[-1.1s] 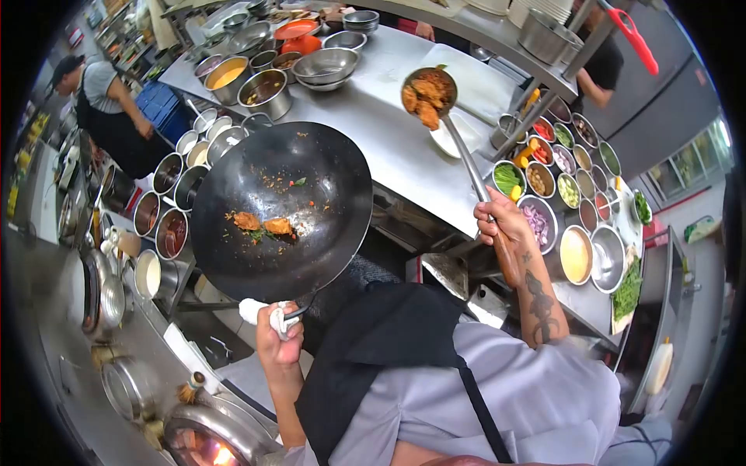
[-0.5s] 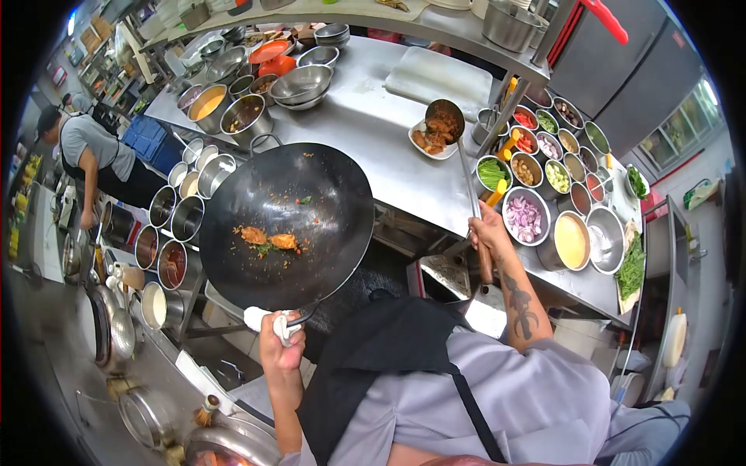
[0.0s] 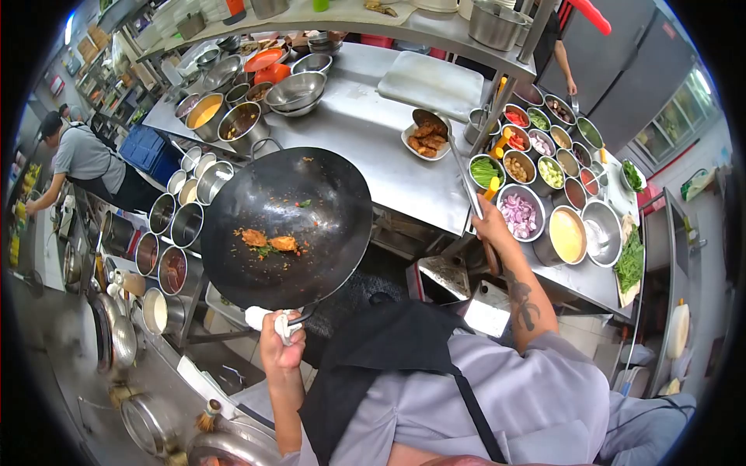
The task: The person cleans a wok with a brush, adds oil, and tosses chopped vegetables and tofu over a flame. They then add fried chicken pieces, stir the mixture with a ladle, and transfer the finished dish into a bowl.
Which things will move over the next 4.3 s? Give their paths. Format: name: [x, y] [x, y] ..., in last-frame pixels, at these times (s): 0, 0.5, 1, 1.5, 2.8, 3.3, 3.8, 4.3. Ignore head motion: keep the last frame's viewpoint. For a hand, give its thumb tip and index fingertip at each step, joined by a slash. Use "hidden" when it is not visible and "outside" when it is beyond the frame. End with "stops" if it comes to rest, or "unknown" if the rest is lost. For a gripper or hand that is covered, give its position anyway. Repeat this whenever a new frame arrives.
black wok: [287, 228] [297, 229] [300, 230] [286, 240] [289, 253] [267, 250] [278, 260] [294, 249]
steel ladle with wooden handle: [466, 186] [467, 174] [431, 196] [346, 284] [322, 293] [361, 268] [318, 311] [382, 249]
white folded cloth: [268, 320] [277, 320] [286, 311] [284, 313] [286, 324] [277, 330] [288, 335] [279, 335]
pair of fried chicken pieces: [268, 241] [278, 240] [280, 237] [266, 284] [248, 277] [294, 237] [233, 293] [287, 207]
left hand: [276, 311]/[283, 313] [285, 311]/[291, 313] [297, 303]/[301, 305] [296, 305]/[300, 307] [296, 317]/[300, 318] [291, 321]/[294, 322] [303, 329]/[301, 328] [290, 327]/[295, 328]
right hand: [475, 218]/[478, 196] [477, 213]/[480, 190] [453, 248]/[448, 220] [395, 316]/[377, 299] [359, 301]/[345, 306] [388, 285]/[387, 282] [347, 327]/[336, 325] [426, 277]/[409, 263]

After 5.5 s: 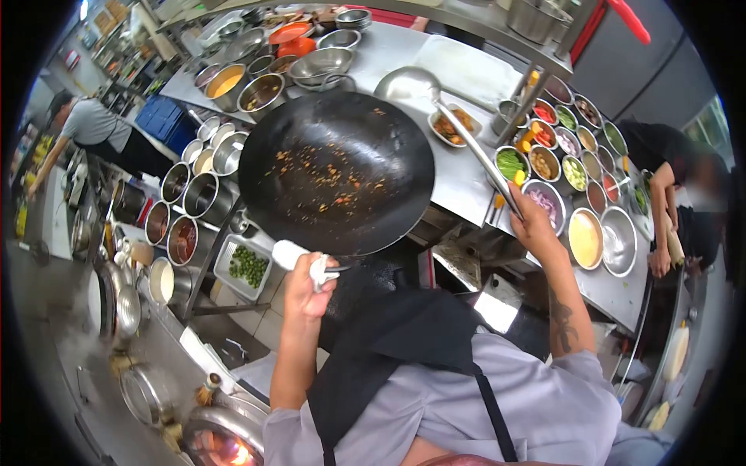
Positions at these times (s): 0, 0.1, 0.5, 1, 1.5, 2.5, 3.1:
black wok: [337, 174] [341, 162] [363, 111] [368, 78] [374, 75] [263, 139] [183, 217]
steel ladle with wooden handle: [480, 158] [451, 159] [463, 159] [499, 140] [533, 125] [317, 189] [240, 247]
white folded cloth: [301, 260] [306, 249] [331, 193] [339, 146] [346, 135] [265, 256] [223, 329]
left hand: [315, 254]/[319, 255] [322, 243]/[326, 243] [348, 188]/[351, 189] [354, 140]/[357, 143] [361, 129]/[364, 131] [263, 246]/[273, 240] [215, 319]/[222, 314]
right hand: [515, 215]/[512, 184] [504, 209]/[495, 178] [518, 193]/[504, 168] [549, 179]/[538, 155] [583, 173]/[570, 144] [436, 111]/[433, 106] [420, 91]/[424, 87]

